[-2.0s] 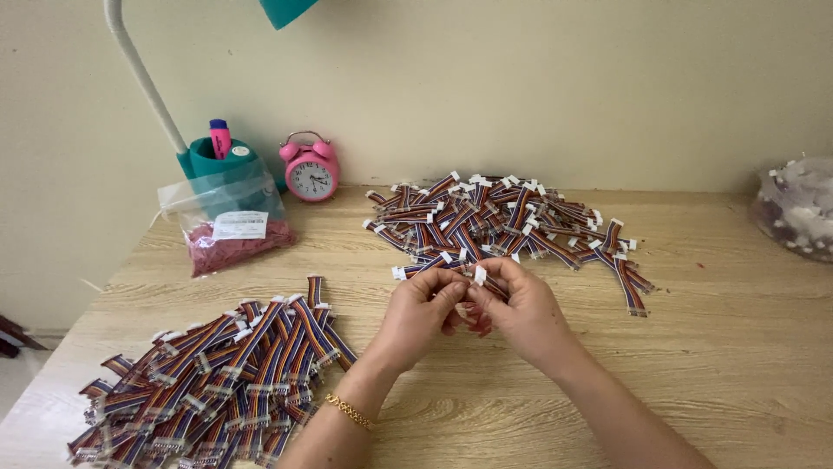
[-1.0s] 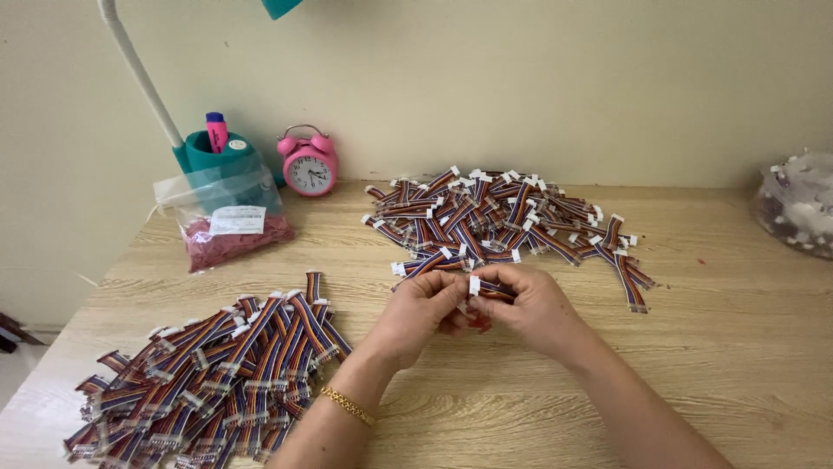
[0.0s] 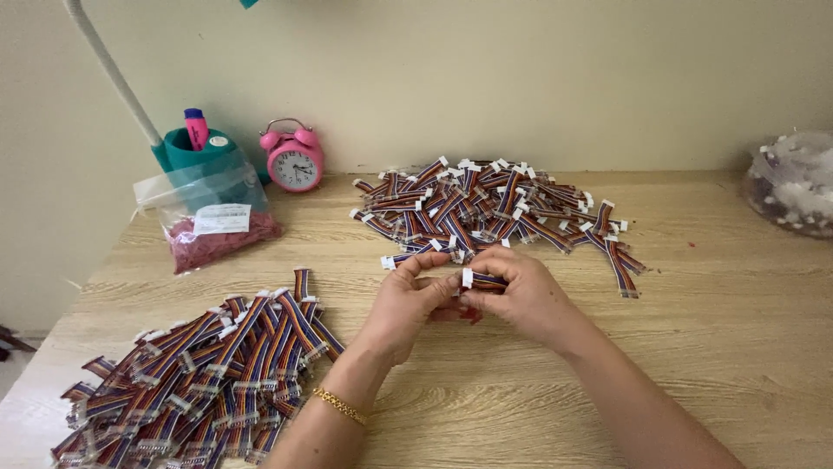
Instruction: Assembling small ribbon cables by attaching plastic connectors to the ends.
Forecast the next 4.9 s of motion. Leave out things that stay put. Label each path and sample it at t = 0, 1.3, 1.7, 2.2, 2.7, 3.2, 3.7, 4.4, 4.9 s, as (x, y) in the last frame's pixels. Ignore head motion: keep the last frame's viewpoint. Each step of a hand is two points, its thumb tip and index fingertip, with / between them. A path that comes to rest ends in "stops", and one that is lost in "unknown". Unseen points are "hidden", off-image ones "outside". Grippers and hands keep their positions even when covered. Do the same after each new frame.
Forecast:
left hand: (458, 277)/(449, 259) (454, 281)/(449, 256) (459, 269)/(466, 273) stops

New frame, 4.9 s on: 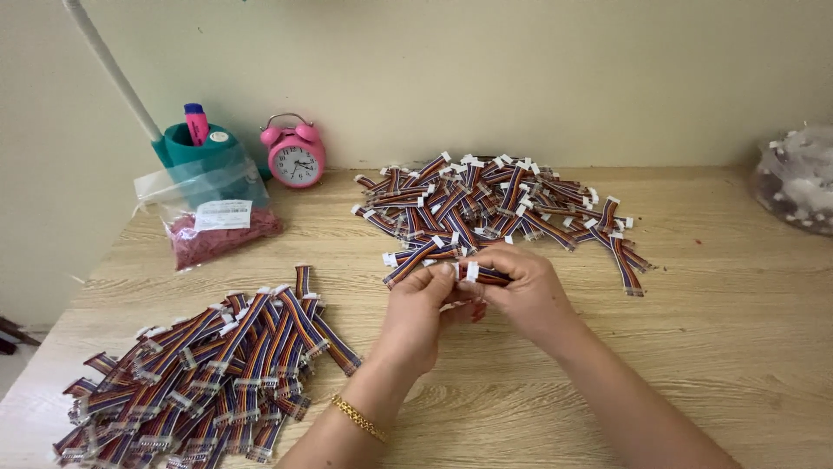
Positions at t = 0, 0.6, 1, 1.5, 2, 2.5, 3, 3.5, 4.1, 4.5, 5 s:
striped ribbon cable with white connector: (488, 275) (480, 278) (471, 270) (468, 275) (475, 268) (467, 271) (462, 271) (488, 278) (489, 274) (496, 264) (483, 287)
striped ribbon cable with white connector: (462, 271) (452, 271) (454, 267) (456, 271) (453, 261) (454, 265) (453, 260) (261, 325) (250, 320) stops
striped ribbon cable with white connector: (413, 263) (413, 263) (413, 263) (413, 263) (413, 263) (413, 263) (413, 263) (413, 263) (409, 260) (462, 251) (450, 274)
left hand: (453, 265)/(462, 273) (446, 260)/(458, 264) (442, 264)/(451, 259) (449, 266)/(462, 259) (436, 255)/(449, 252) (448, 259)/(460, 253) (448, 257)/(458, 252) (272, 258)/(263, 268) (399, 285)/(381, 276) (460, 292)/(439, 287) (445, 260)/(445, 246)
right hand: (462, 282)/(460, 262) (452, 293)/(454, 255) (476, 276)/(476, 281) (466, 276)/(467, 288) (484, 272)/(482, 279) (471, 273)/(470, 284) (459, 275)/(454, 287) (462, 292)/(462, 278) (468, 279)/(463, 273) (455, 262)/(455, 259) (446, 290)/(447, 285)

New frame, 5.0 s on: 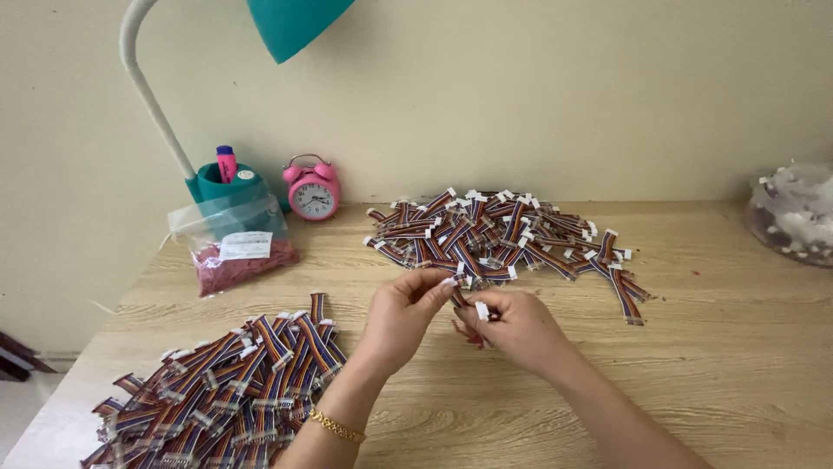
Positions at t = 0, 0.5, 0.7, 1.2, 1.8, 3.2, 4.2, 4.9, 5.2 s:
striped ribbon cable with white connector: (489, 313) (503, 297) (510, 294) (512, 299) (468, 329) (508, 291) (495, 312) stops
striped ribbon cable with white connector: (458, 298) (459, 294) (466, 294) (463, 302) (422, 260) (451, 293) (461, 304) stops
left hand: (453, 287)/(453, 274) (441, 292)/(451, 268) (449, 295)/(452, 280) (451, 296)/(450, 290) (397, 266)/(401, 265) (445, 293)/(452, 284) (464, 294)/(470, 306) (455, 303)/(450, 282) (457, 302)/(451, 284)
right hand: (454, 315)/(455, 312) (462, 307)/(466, 305) (474, 308)/(480, 300) (477, 303)/(481, 303) (469, 341)/(459, 319) (474, 304)/(466, 283) (466, 321)/(457, 295) stops

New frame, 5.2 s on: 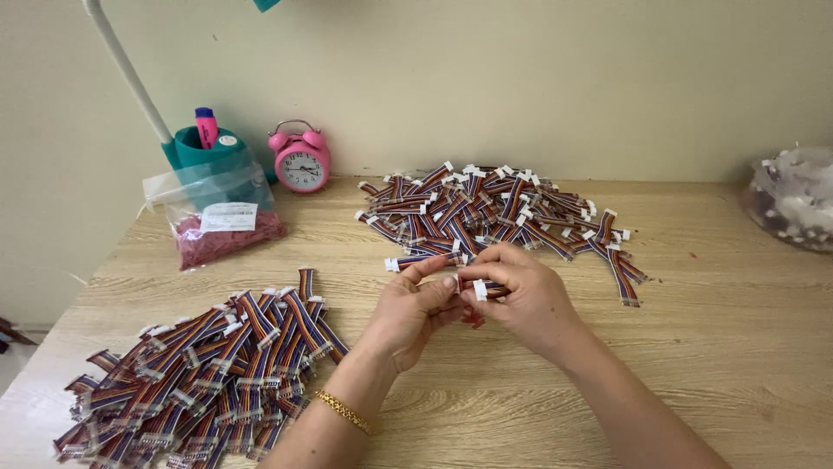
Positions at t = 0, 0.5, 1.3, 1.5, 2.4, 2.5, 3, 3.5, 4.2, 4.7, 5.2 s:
striped ribbon cable with white connector: (492, 290) (493, 293) (492, 291) (491, 293) (489, 295) (487, 294) (474, 283) (470, 285) (468, 284) (464, 282) (498, 264)
striped ribbon cable with white connector: (466, 284) (466, 283) (463, 281) (463, 283) (463, 284) (460, 285) (457, 279) (461, 278) (462, 273) (460, 268) (276, 309)
left hand: (452, 280)/(446, 261) (454, 279)/(446, 263) (451, 276)/(450, 264) (452, 276)/(451, 264) (454, 279)/(455, 268) (458, 281)/(460, 271) (447, 276)/(450, 263) (456, 277)/(462, 265) (448, 272)/(453, 261) (448, 272)/(452, 262) (286, 252)/(287, 247)
right hand: (464, 295)/(459, 270) (465, 293)/(461, 271) (464, 292)/(457, 266) (464, 292)/(457, 267) (459, 296)/(456, 270) (459, 298)/(455, 271) (478, 284)/(480, 284) (472, 284)/(475, 293) (471, 288)/(472, 293) (468, 280)/(466, 291) (483, 281)/(483, 253)

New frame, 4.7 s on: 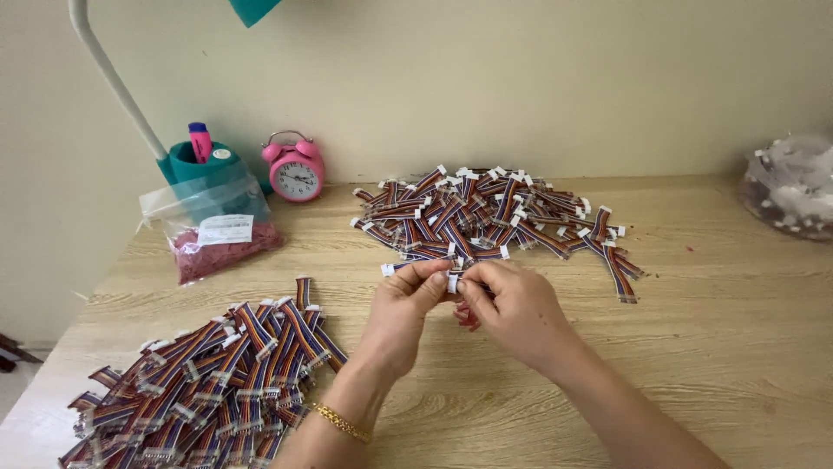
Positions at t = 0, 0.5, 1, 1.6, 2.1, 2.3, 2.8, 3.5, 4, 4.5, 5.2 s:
striped ribbon cable with white connector: (459, 284) (494, 264) (486, 273) (488, 299) (487, 302) (485, 303) (491, 287) (492, 283) (491, 285) (485, 292) (486, 290)
striped ribbon cable with white connector: (456, 270) (274, 317) stops
striped ribbon cable with white connector: (418, 264) (418, 264) (421, 263) (435, 265) (452, 255) (451, 252) (446, 251) (458, 277) (458, 292) stops
left hand: (444, 274)/(448, 264) (283, 261)/(284, 256) (400, 285)/(394, 257) (424, 287)/(414, 283) (420, 273)/(419, 248) (418, 270)/(416, 250) (407, 267)/(410, 251) (448, 286)/(453, 272) (462, 299)/(466, 279) (454, 295)/(459, 289) (443, 281)/(451, 276)
right hand: (463, 282)/(463, 293) (479, 282)/(478, 254) (480, 289)/(472, 278) (488, 313)/(487, 309) (470, 323)/(470, 307) (467, 318)/(474, 309) (472, 304)/(470, 299) (468, 292)/(464, 289) (462, 293)/(456, 292) (460, 300)/(452, 298) (460, 300)/(454, 303)

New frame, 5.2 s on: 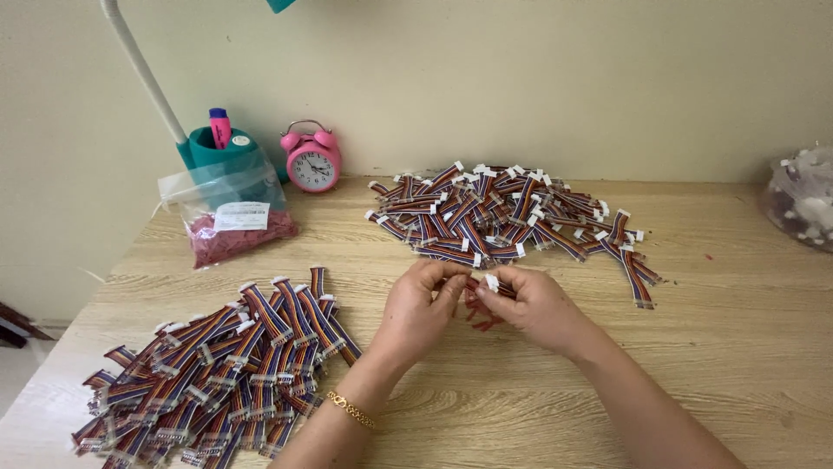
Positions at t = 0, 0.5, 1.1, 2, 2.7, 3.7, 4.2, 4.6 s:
striped ribbon cable with white connector: (502, 288) (513, 278) (510, 279) (515, 274) (517, 270) (514, 275) (511, 280) (510, 281)
striped ribbon cable with white connector: (474, 289) (485, 303) (493, 311) (496, 312) (494, 314) (493, 320) (482, 329) (473, 333)
left hand: (458, 277)/(466, 272) (468, 286)/(470, 286) (467, 282)/(470, 292) (480, 286)/(480, 285) (483, 286)/(491, 285) (481, 281)/(483, 275) stops
right hand: (475, 296)/(469, 299) (483, 287)/(477, 282) (481, 280)/(476, 273) (483, 269)/(477, 266) (491, 271)/(482, 272) (488, 284)/(484, 280) (474, 285)/(471, 290) (473, 287)/(470, 285)

